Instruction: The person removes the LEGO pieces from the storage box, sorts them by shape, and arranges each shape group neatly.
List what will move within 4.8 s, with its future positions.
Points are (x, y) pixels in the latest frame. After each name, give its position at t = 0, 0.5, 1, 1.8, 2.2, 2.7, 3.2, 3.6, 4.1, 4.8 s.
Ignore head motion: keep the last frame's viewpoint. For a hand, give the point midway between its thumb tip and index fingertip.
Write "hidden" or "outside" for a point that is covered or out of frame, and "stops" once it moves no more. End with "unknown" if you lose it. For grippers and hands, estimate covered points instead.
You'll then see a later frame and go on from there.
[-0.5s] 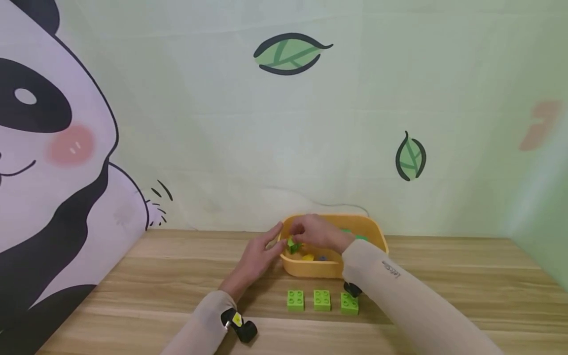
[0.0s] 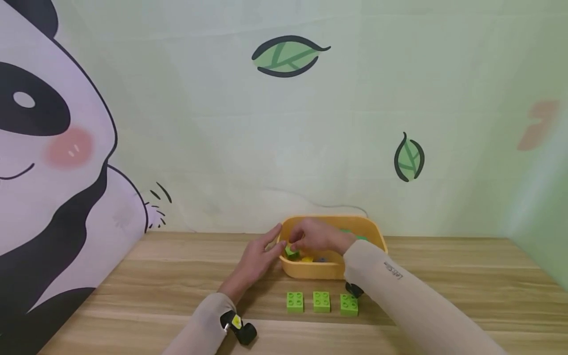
light green square LEGO brick: (292, 252) (292, 253) (296, 240) (312, 242) (323, 253) (342, 265) (363, 274) (367, 277) (370, 278) (372, 282)
right hand: (286, 242) (290, 246) (293, 235) (307, 238) (318, 249) (335, 260) (353, 267) (358, 269) (361, 271) (362, 275)

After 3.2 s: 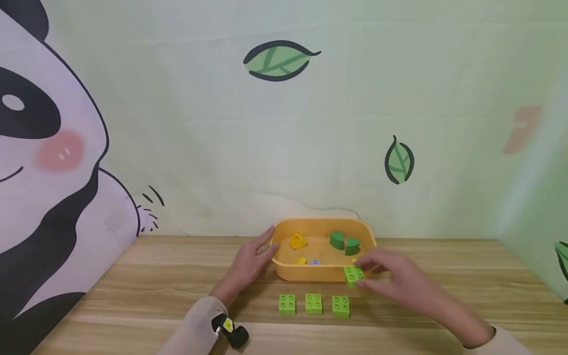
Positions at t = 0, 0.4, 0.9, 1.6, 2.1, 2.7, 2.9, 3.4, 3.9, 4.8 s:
light green square LEGO brick: (354, 275) (358, 278) (361, 279) (364, 283) (364, 289) (365, 297) (365, 299) (365, 300) (366, 303) (365, 305)
right hand: (345, 268) (349, 271) (353, 273) (354, 276) (353, 280) (354, 289) (354, 290) stops

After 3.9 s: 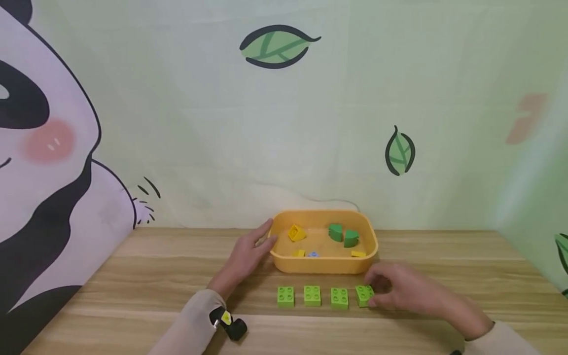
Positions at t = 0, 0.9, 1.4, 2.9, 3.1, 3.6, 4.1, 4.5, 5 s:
yellow sloped LEGO brick: (358, 254) (358, 254) (358, 254) (358, 254) (358, 254) (358, 254) (351, 253) (349, 252) (345, 249)
right hand: (354, 287) (355, 286) (356, 276) (341, 242) (341, 246) (341, 248) (337, 246) (336, 248) (333, 242)

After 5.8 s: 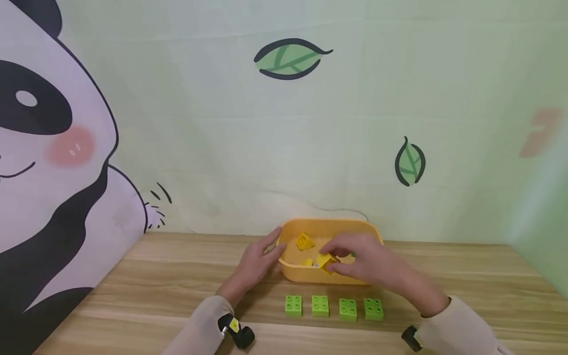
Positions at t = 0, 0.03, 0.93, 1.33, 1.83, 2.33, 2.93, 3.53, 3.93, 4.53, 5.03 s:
yellow sloped LEGO brick: (327, 262) (325, 264) (295, 313) (292, 329) (293, 334) (299, 336) (294, 344) (289, 348) (288, 349) (293, 338) (292, 333)
right hand: (318, 257) (315, 259) (287, 302) (284, 316) (285, 320) (289, 322) (290, 325) (287, 330) (286, 332) (287, 327) (286, 323)

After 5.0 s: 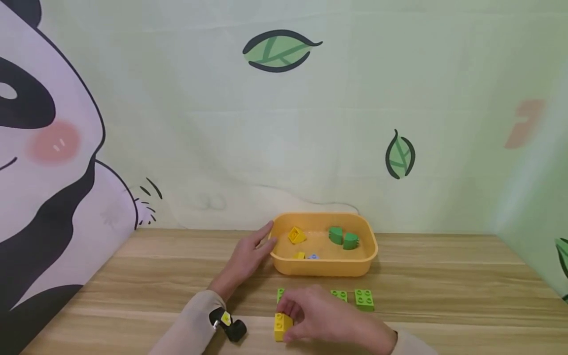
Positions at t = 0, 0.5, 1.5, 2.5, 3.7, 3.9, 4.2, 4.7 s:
right hand: (277, 316) (277, 315) (277, 312) (294, 241) stops

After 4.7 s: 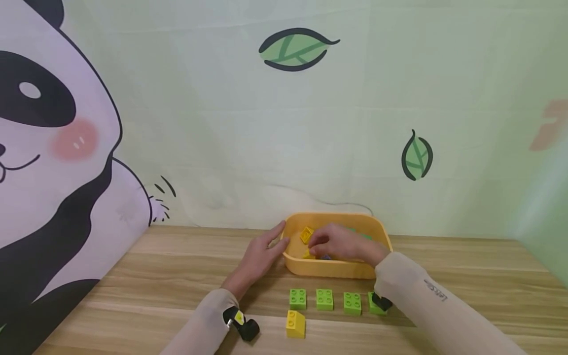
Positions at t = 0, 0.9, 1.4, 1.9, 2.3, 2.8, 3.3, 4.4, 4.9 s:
yellow sloped LEGO brick: (310, 254) (313, 247) (317, 241) (319, 250) (319, 272) (322, 297) (321, 311) (324, 322) (325, 324)
right hand: (304, 245) (308, 240) (312, 236) (315, 246) (316, 264) (317, 287) (316, 299) (317, 312) (317, 313)

